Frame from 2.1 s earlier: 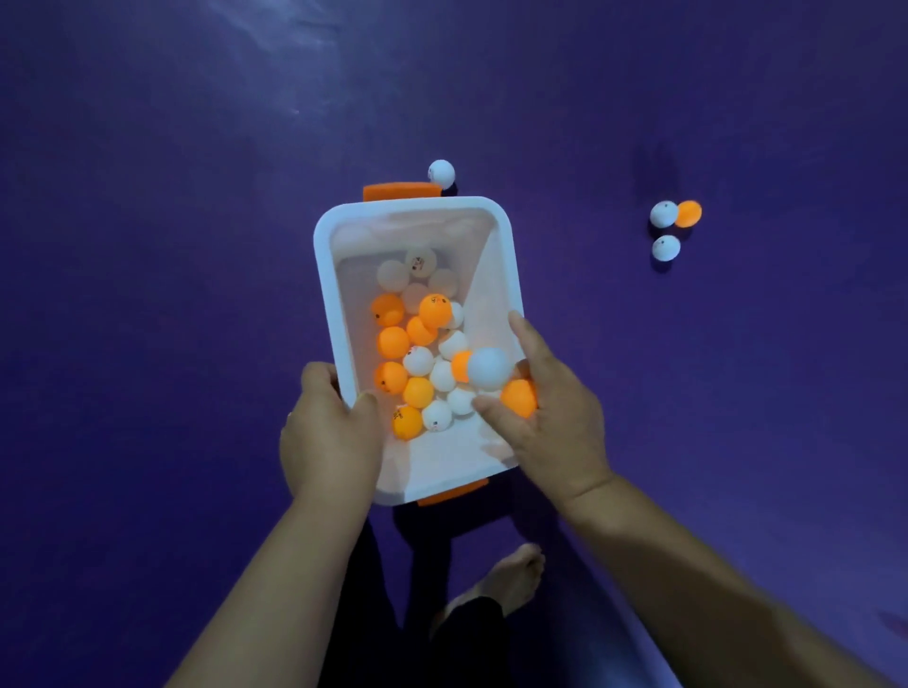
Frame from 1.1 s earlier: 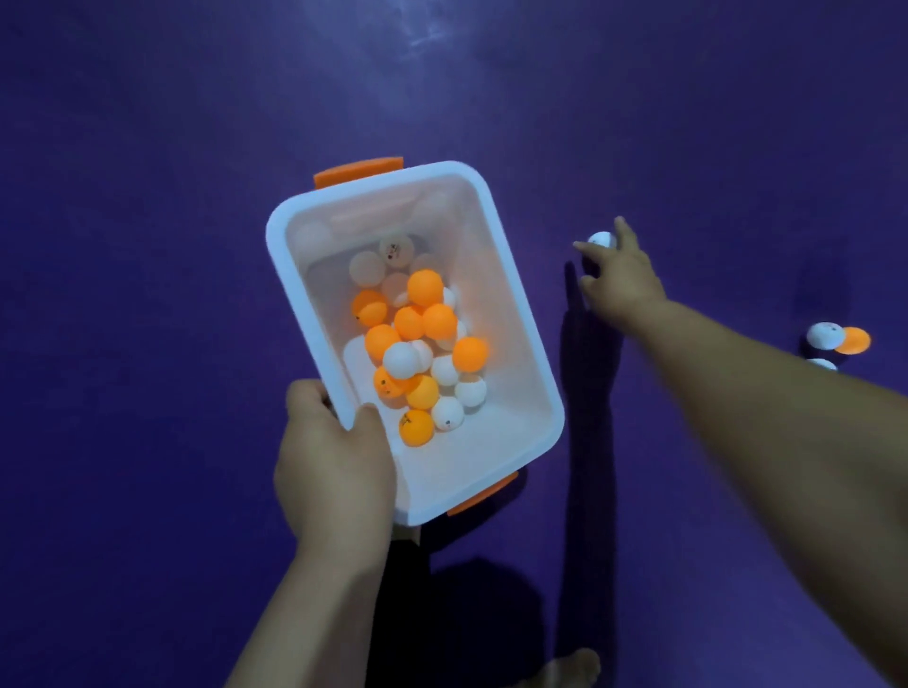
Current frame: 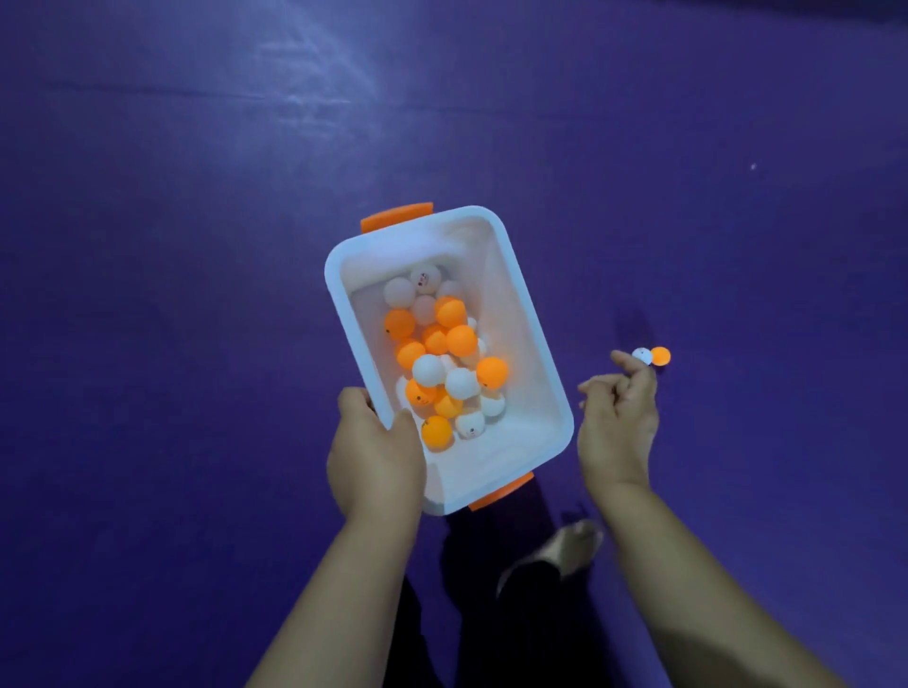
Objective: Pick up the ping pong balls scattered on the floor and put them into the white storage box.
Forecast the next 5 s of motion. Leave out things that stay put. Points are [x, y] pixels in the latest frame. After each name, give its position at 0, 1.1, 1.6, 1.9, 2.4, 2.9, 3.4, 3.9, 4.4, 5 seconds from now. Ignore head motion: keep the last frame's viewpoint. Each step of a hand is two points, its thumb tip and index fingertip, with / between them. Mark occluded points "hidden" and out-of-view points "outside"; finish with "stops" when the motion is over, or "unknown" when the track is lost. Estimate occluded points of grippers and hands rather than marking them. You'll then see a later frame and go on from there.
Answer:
white storage box with orange latches: [448, 356] [618, 300] [623, 286] [617, 292] [607, 313] [613, 304] [604, 292] [652, 256] [850, 94] hidden
white ping pong ball: [642, 380] [642, 380] [693, 360] [659, 323] [632, 280] stops
orange ping pong ball: [660, 356] [660, 356] [660, 356] [660, 356] [679, 335] [723, 275] outside stops
white ping pong ball: [641, 356] [641, 356] [641, 356] [641, 356] [641, 356] [641, 356] [646, 361] [706, 271] [666, 187] [666, 187]
left hand: [394, 405]/[380, 404] [585, 320]/[581, 314] [589, 304]/[584, 297] [586, 310]/[582, 304] [571, 321]/[571, 314] [579, 316]/[578, 306] [570, 308]/[569, 300] [609, 279]/[606, 272] [761, 108]/[753, 103] unknown
right hand: [603, 384]/[608, 353] [660, 378]/[669, 378] [684, 354]/[692, 358] [681, 331]/[698, 311] [659, 366]/[662, 347] [681, 337]/[680, 322] [640, 363]/[648, 351] [690, 280]/[726, 253] outside unknown

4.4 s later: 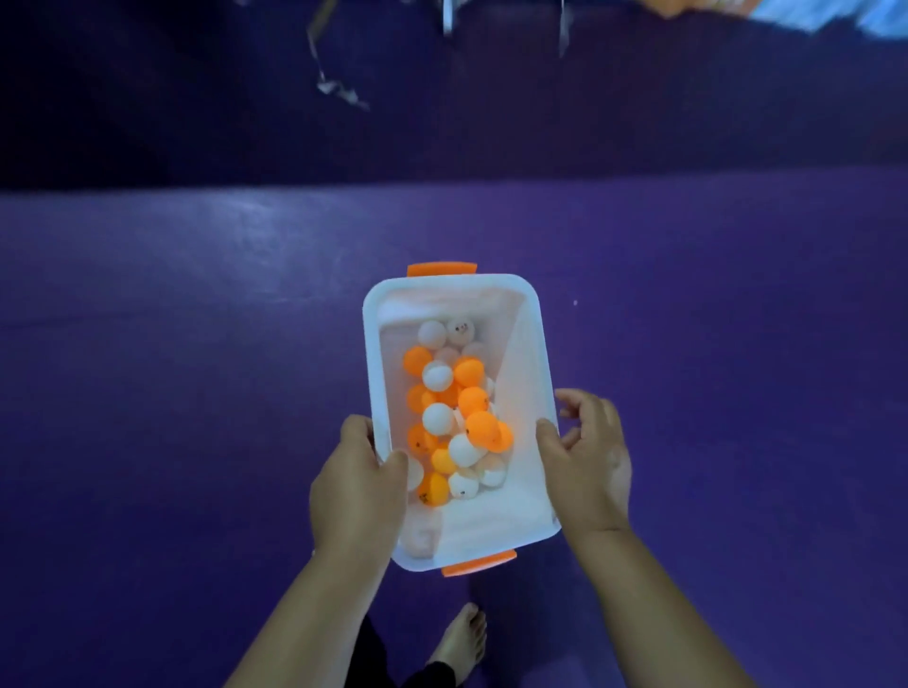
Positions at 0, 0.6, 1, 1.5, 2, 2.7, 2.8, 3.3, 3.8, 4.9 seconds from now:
white storage box with orange latches: [463, 418] [279, 385] hidden hidden hidden hidden hidden outside outside outside
left hand: [392, 447]/[386, 442] outside unknown
right hand: [545, 417]/[554, 390] [529, 419]/[555, 332] unknown

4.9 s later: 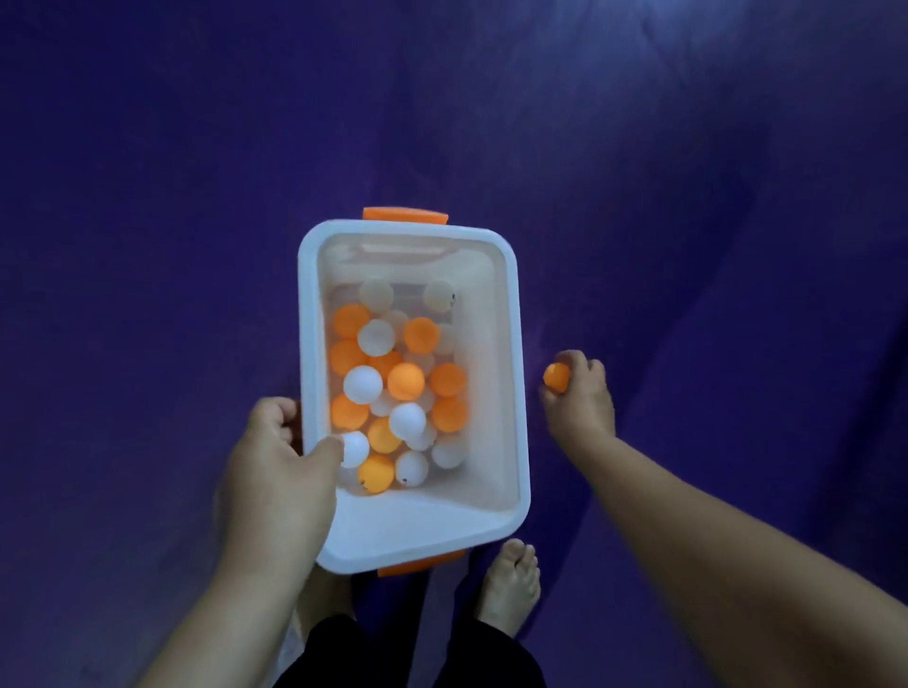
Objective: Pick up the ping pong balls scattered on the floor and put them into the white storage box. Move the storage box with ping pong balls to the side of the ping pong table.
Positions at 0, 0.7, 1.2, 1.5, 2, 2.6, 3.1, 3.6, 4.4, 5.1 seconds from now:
orange ping pong ball: [558, 377] outside stops

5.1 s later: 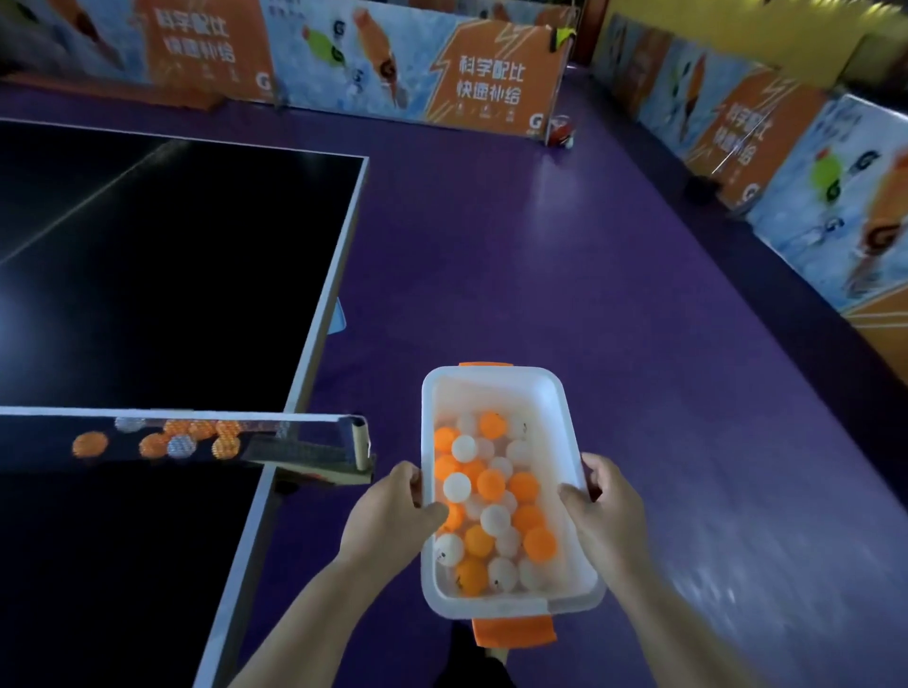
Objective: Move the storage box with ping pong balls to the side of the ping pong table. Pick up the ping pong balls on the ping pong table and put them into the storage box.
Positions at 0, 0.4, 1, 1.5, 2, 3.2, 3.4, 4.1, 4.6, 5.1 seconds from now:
white storage box with orange latches: [508, 494] [505, 387] [448, 320] [365, 290] [270, 283] [215, 296] [213, 289] [213, 289] [213, 289] [191, 293]
orange ping pong ball: outside outside outside outside outside outside outside outside [81, 218] [137, 248]
left hand: [444, 502]/[427, 494] [482, 358]/[467, 350] [421, 284]/[411, 279] [339, 252]/[328, 252] [263, 240]/[255, 246] outside outside outside [98, 211]/[64, 209] [143, 251]/[140, 262]
right hand: [566, 488]/[573, 459] [560, 337]/[560, 319] [481, 258]/[480, 246] [385, 219]/[379, 211] [282, 204]/[271, 195] [114, 210]/[97, 206] [46, 218]/[31, 221] [38, 238]/[36, 247] [98, 199]/[87, 206] [147, 210]/[142, 215]

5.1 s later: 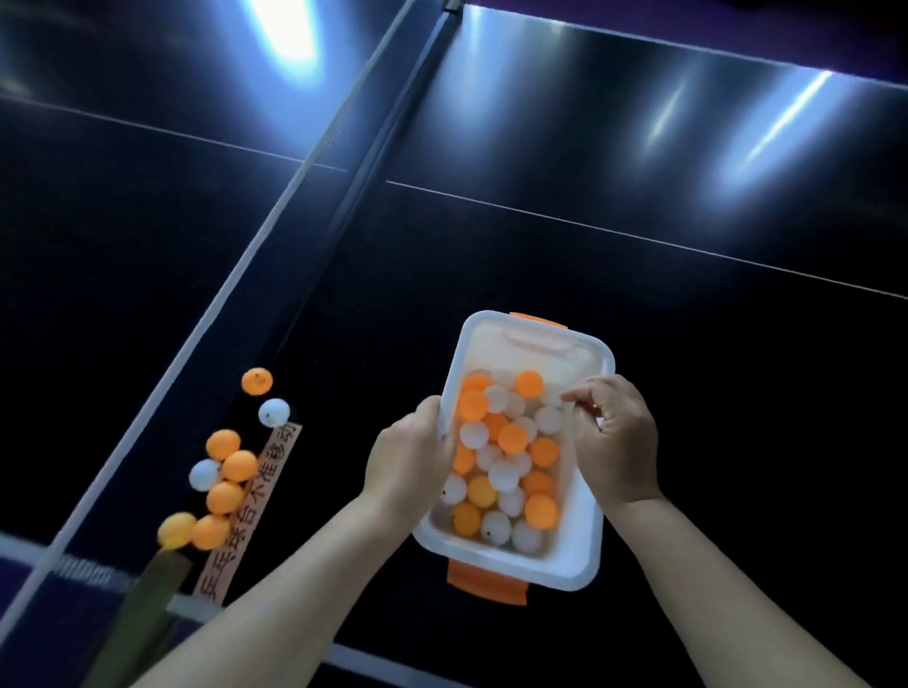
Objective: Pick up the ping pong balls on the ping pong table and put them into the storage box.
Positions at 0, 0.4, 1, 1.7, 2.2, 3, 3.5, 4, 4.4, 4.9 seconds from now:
white storage box with orange latches: [518, 454] [475, 441] stops
yellow-orange ping pong ball: [177, 531] [177, 531] [177, 531] [198, 538] [212, 543] [276, 501] [332, 464] [400, 456] hidden hidden
orange ping pong ball: [224, 498] [224, 498] [224, 498] [254, 495] hidden hidden [462, 480] [506, 447] hidden hidden
orange ping pong ball: [210, 532] [210, 532] [210, 532] [210, 532] [226, 539] [255, 529] [416, 446] hidden hidden hidden
white ping pong ball: [204, 475] [204, 475] [204, 475] [204, 475] [204, 475] [242, 502] [365, 438] hidden hidden hidden
orange ping pong ball: [240, 465] [240, 465] [240, 465] [240, 465] [240, 465] [240, 465] [240, 465] [240, 465] [237, 476] [234, 489]
left hand: [453, 419]/[445, 413] [393, 424]/[385, 401] [185, 590]/[163, 536] [183, 588]/[184, 537] [211, 576]/[190, 545] [233, 519]/[223, 483] [361, 460]/[353, 408] [400, 475]/[392, 415] [264, 464]/[236, 425] [247, 517]/[245, 475]
right hand: [583, 405]/[563, 399] [486, 408]/[465, 406] [188, 502]/[174, 494] [232, 502]/[229, 481] [216, 523]/[232, 514] [229, 547]/[239, 495] [396, 462]/[435, 411] [474, 459]/[519, 424] [364, 428]/[350, 414] [251, 405]/[254, 390]

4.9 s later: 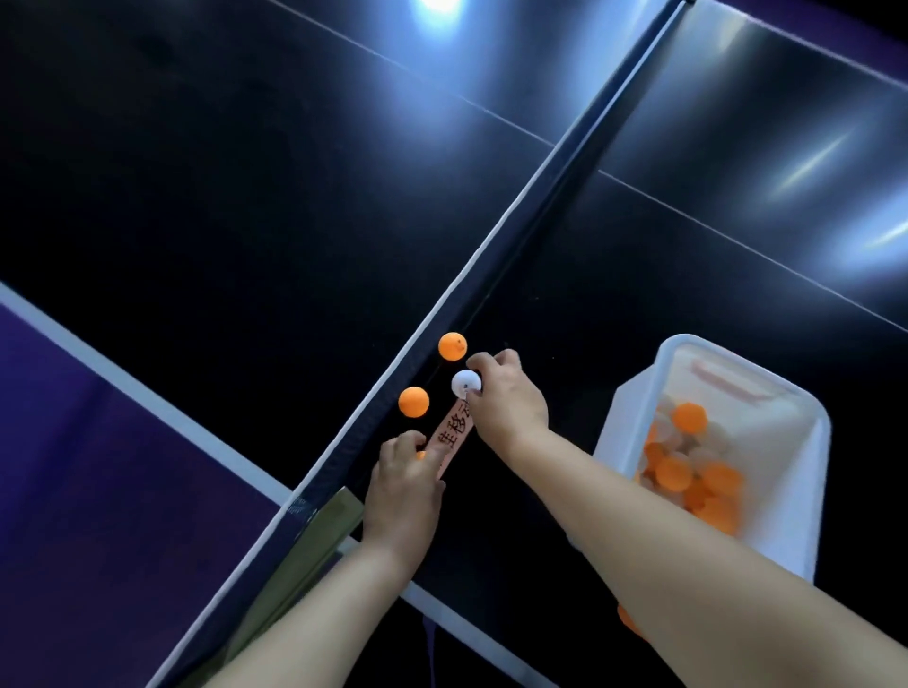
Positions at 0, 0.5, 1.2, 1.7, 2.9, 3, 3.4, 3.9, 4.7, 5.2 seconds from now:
white storage box with orange latches: [717, 468] [717, 468] [717, 468] [717, 468] [703, 501] [701, 502] [820, 683] outside outside outside
orange ping pong ball: [413, 401] [416, 400] [500, 448] [691, 469] hidden hidden hidden hidden hidden hidden
white ping pong ball: [467, 384] hidden hidden [875, 511] [736, 502] stops
orange ping pong ball: [453, 346] [453, 346] [616, 364] hidden hidden hidden hidden hidden hidden hidden
left hand: [437, 490]/[442, 447] [418, 443]/[420, 378] [529, 436]/[489, 462] [733, 495]/[731, 426] [669, 482]/[661, 477] [663, 478]/[650, 482] [813, 628]/[782, 632] outside outside unknown
right hand: [474, 381]/[473, 364] [471, 350]/[475, 333] [596, 371]/[616, 352] [849, 513]/[899, 488] [815, 535]/[832, 508] [813, 550]/[836, 519] outside outside unknown

